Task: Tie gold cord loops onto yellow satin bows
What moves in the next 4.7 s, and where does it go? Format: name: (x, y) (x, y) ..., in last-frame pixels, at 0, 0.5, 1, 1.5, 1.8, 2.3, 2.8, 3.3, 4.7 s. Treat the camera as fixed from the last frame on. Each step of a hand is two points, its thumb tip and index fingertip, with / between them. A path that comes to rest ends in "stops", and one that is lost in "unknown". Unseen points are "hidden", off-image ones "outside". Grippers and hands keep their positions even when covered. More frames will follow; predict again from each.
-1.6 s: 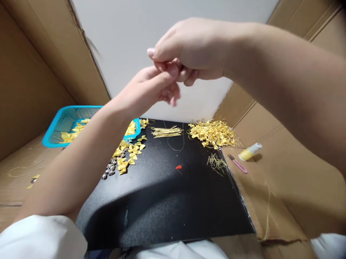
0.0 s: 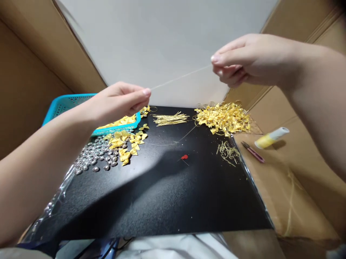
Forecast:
long thin gold cord: (181, 76) (186, 85) (222, 70) (190, 89) (180, 124) (164, 133) (184, 137) (183, 136) (180, 156)
red needle threader: (185, 157) (185, 157) (185, 157) (185, 157) (185, 157) (185, 157) (185, 157) (185, 157) (194, 150)
left hand: (153, 94)/(133, 109) (134, 136)/(131, 141) (131, 127)/(130, 121) (192, 99)/(183, 120) (170, 134)/(158, 148) unknown
right hand: (211, 65)/(233, 69) (233, 55)/(248, 62) (239, 52)/(254, 58) (192, 84)/(202, 93) (198, 110)/(203, 120) (167, 121)/(175, 126) (183, 132)/(185, 135) (174, 120)/(179, 123) (192, 148)/(192, 155)

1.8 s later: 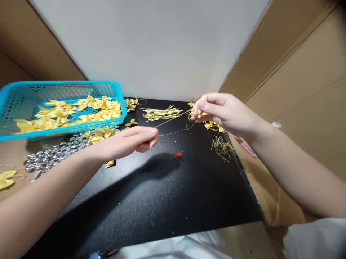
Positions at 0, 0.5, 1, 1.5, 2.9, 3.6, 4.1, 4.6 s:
long thin gold cord: (173, 119) (153, 130) (178, 133) (177, 133) (174, 154) (176, 159) (168, 156) (181, 154)
red needle threader: (178, 154) (178, 154) (178, 154) (178, 154) (188, 147) (185, 155) (192, 151) (194, 151)
sewing needle: (179, 160) (179, 160) (179, 160) (179, 160) hidden hidden (195, 159) (196, 160)
right hand: (194, 101)/(200, 114) (156, 114)/(167, 121) (176, 128)/(179, 131) (166, 113)/(172, 117) (186, 145)/(186, 152) (175, 158)/(173, 158) (178, 152)/(184, 157) (178, 152)/(182, 157)

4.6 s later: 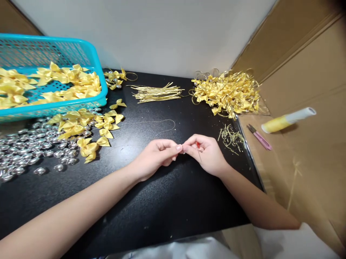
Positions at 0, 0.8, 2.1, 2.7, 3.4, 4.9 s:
red needle threader: (198, 145) (185, 146) (184, 145) (184, 146) (183, 145) (187, 147)
sewing needle: (200, 156) (184, 157) hidden hidden hidden hidden
left hand: (184, 147)/(176, 158) (177, 145)/(177, 150) (177, 146)/(177, 150) (177, 146)/(177, 150) (178, 146)/(177, 151) (178, 150)/(177, 155)
right hand: (178, 147)/(183, 151) (186, 146)/(182, 143) (186, 144)/(184, 145) (185, 145)/(184, 145) (185, 145)/(183, 145) (188, 149)/(182, 147)

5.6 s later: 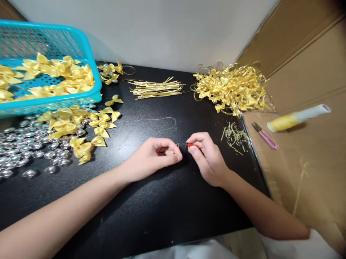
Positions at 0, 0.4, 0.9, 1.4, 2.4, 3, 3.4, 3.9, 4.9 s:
long thin gold cord: (177, 147) (172, 145) (173, 143) (177, 135) (172, 139) (168, 140) (175, 145) (178, 150) (171, 156)
red needle threader: (190, 145) (187, 145) (189, 143) (196, 138) (181, 150) (182, 152) (210, 173) (218, 174) (274, 158)
sewing needle: hidden hidden hidden hidden hidden hidden (194, 162) (201, 163) (164, 135)
left hand: (182, 158)/(178, 163) (171, 159)/(169, 160) (181, 159)/(176, 161) (186, 159)/(187, 149) (172, 147)/(173, 151) (163, 140)/(163, 145) (158, 135)/(158, 139) (167, 140)/(163, 145) (170, 142)/(166, 144)
right hand: (190, 148)/(188, 145) (188, 148)/(190, 147) (191, 146)/(192, 144) (197, 141)/(201, 140) (184, 153)/(185, 154) (185, 156)/(183, 158) (214, 177)/(212, 180) (220, 177)/(221, 178) (273, 159)/(270, 157)

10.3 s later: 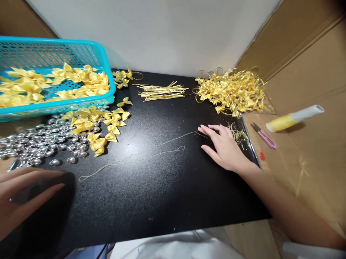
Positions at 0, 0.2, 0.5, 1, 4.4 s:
right hand: (203, 144)/(199, 128) (208, 143)/(200, 128) (213, 141)/(203, 126) (215, 139)/(205, 126) (190, 146)/(188, 133)

